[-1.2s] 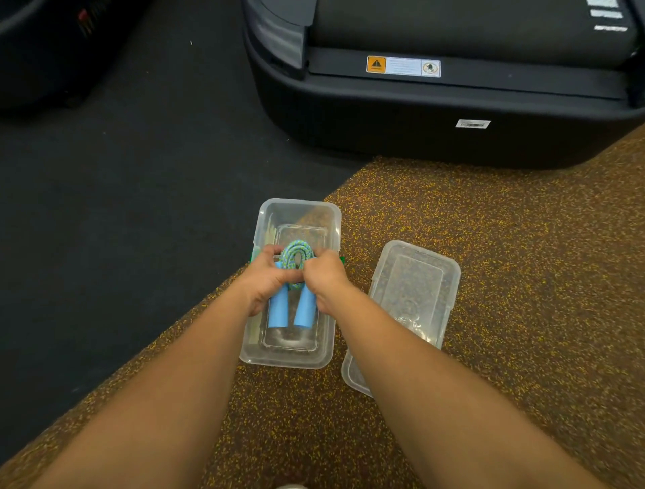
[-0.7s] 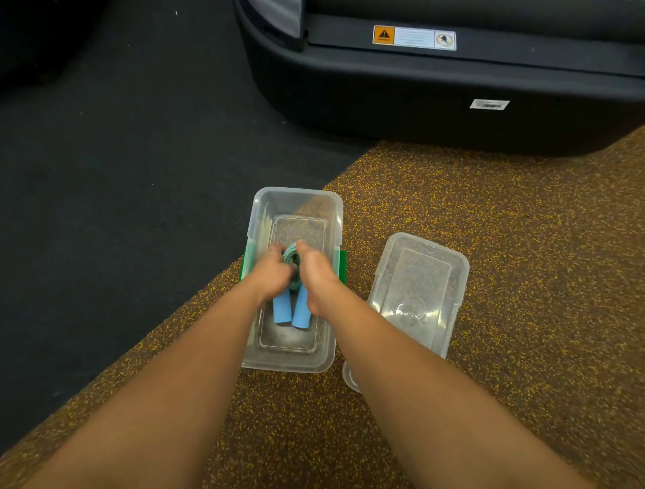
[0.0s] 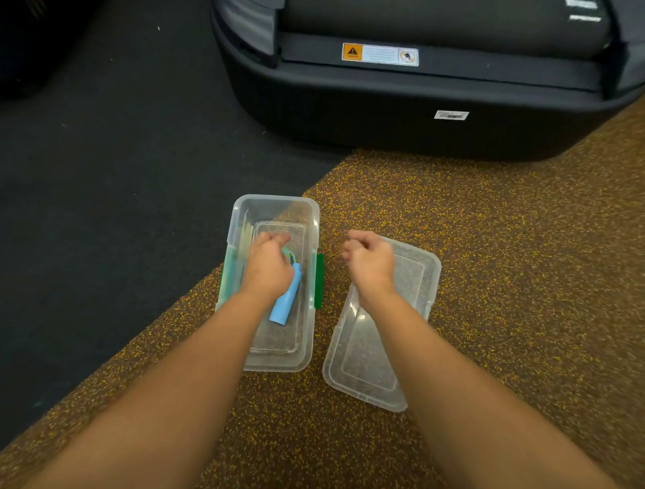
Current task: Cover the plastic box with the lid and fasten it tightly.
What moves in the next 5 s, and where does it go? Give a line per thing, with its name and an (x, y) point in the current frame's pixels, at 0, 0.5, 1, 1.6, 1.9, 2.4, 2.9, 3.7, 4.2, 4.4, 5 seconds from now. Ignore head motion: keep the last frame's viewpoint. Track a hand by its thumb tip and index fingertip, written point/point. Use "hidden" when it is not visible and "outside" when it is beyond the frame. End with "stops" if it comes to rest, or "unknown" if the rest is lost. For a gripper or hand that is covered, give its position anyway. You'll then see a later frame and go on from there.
green jump rope with blue handles: (287, 283) (391, 313) stops
clear plastic box with green latches: (270, 283) (270, 283) (270, 283) (270, 283) (270, 283) (270, 283) (270, 283) (317, 291) (381, 320) (391, 319) (395, 317)
clear plastic lid: (381, 325) (393, 323) (396, 321) (394, 283) (314, 274) (256, 285) (254, 288) (321, 294) (403, 330) (415, 327) (422, 325)
left hand: (278, 255)/(285, 231) (362, 292)/(365, 273) (366, 306)/(363, 293) (342, 268)/(347, 240) (259, 260)/(279, 233) (220, 274)/(236, 265) (219, 276)/(233, 254) (269, 265)/(285, 257) (359, 276)/(379, 259) (373, 287)/(390, 262) (359, 305)/(376, 257)
right hand: (348, 246)/(340, 236) (418, 310)/(437, 298) (414, 312)/(438, 300) (430, 268)/(421, 248) (370, 255)/(354, 239) (321, 274)/(305, 258) (316, 285)/(311, 263) (344, 329)/(344, 310) (362, 375)/(365, 365) (362, 370)/(364, 363) (372, 362)/(369, 360)

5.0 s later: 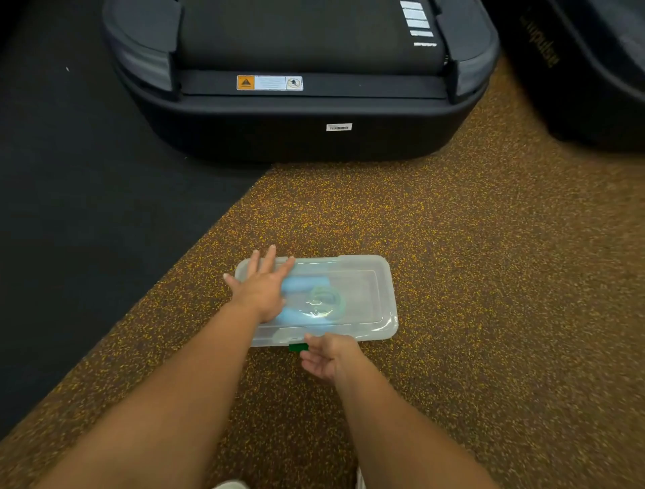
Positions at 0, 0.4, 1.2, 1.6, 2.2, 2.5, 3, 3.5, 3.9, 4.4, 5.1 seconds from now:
left hand: (282, 298)/(293, 254) (287, 339)/(278, 283) (283, 336)/(288, 302) (295, 341)/(293, 309) (304, 334)/(293, 315) (303, 332)/(292, 316) (301, 325)/(292, 316) (305, 332)/(292, 308) (294, 309)/(282, 247) (293, 310)/(277, 243) (293, 310)/(292, 243)
right hand: (299, 345)/(299, 345) (330, 339)/(346, 337) (336, 340)/(343, 330) (328, 339)/(352, 337) (339, 329)/(337, 325) (338, 328)/(336, 324) (337, 321)/(337, 320) (342, 314)/(338, 315) (339, 258)/(345, 244) (320, 252)/(333, 254) (334, 258)/(325, 244)

